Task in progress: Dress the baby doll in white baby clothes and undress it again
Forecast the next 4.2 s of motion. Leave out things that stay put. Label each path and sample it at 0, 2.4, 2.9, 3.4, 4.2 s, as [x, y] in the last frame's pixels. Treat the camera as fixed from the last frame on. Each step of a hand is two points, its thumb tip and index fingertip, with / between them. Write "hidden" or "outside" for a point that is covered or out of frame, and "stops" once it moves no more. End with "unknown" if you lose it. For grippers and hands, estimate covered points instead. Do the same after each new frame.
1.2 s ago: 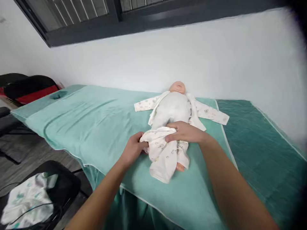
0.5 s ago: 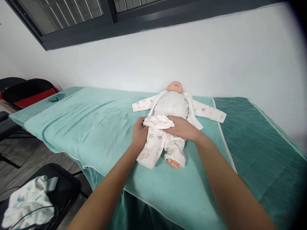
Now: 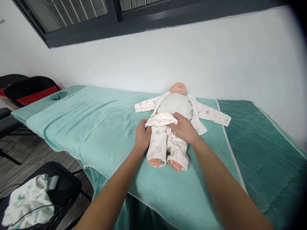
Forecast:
left hand: [149, 125]/[151, 123] [149, 135]/[150, 132] [145, 135]/[147, 131] [154, 104]/[153, 109] [142, 108]/[141, 106]

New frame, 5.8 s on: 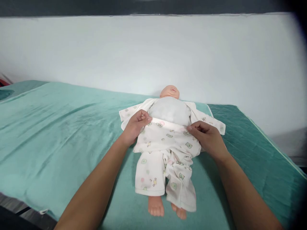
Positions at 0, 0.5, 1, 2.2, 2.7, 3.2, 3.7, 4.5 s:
left hand: [153, 118]/[148, 120] [151, 124]/[151, 123] [148, 127]/[148, 121] [153, 122]/[153, 120] stops

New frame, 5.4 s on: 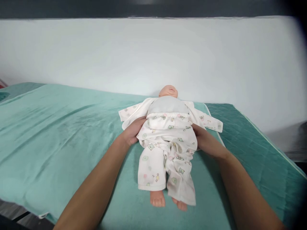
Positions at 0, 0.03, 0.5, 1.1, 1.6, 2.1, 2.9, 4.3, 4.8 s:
left hand: [154, 121]/[158, 117] [154, 120]/[158, 117] [153, 122]/[156, 115] [154, 126]/[157, 117] [155, 129]/[158, 118] [154, 127]/[155, 120] [154, 125]/[153, 122] [159, 121]/[160, 118] [159, 107]/[156, 108]
right hand: [184, 140]/[179, 127] [184, 138]/[180, 127] [189, 127]/[190, 126] [186, 127]/[182, 125] [184, 128]/[183, 123] [183, 128]/[182, 123] [183, 128]/[181, 123] [190, 130]/[188, 123] [187, 129]/[185, 124]

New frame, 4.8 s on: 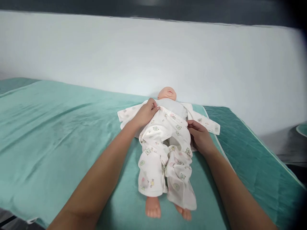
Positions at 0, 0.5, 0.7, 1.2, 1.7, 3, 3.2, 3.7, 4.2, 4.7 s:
left hand: [158, 108]/[156, 109] [161, 109]/[161, 111] [156, 108]/[157, 109] [152, 107]/[151, 110] [151, 112]/[150, 115] [149, 127]/[151, 119] [148, 126]/[149, 119] [149, 123]/[151, 122] [150, 125]/[153, 118] [150, 127]/[156, 122]
right hand: [186, 131]/[184, 125] [189, 120]/[190, 123] [191, 116]/[192, 121] [185, 111]/[187, 116] [184, 115]/[185, 119] [182, 125]/[185, 126] [184, 125]/[187, 126] [183, 125]/[180, 124] [182, 125]/[179, 120] [180, 122]/[178, 120]

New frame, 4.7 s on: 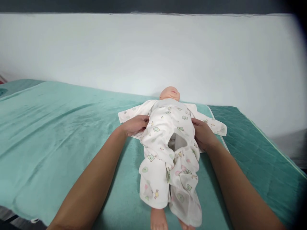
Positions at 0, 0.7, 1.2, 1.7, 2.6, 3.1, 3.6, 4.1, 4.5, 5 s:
white patterned baby pants: [170, 152] [170, 153] [170, 153] [166, 155] [171, 159] [172, 159] [173, 160] [174, 161] [174, 161] [170, 155]
left hand: [151, 129]/[157, 124] [156, 129]/[161, 120] [160, 120]/[161, 119] unknown

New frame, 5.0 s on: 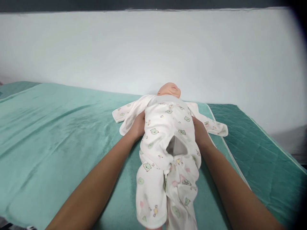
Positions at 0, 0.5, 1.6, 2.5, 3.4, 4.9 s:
white patterned baby pants: [169, 156] [166, 155] [166, 157] [164, 158] [164, 153] [163, 153]
baby doll: [169, 115] [167, 117] [166, 119] [164, 119] [166, 117] [166, 120]
left hand: [157, 118]/[158, 115] [149, 116]/[152, 115] [157, 107]/[157, 111] [158, 108]/[153, 110] [156, 106]/[155, 108] [146, 111]/[152, 109]
right hand: [178, 123]/[178, 119] [185, 118]/[184, 117] [185, 114]/[182, 113] [172, 111]/[179, 114] [176, 104]/[178, 110] [190, 125]/[185, 116]

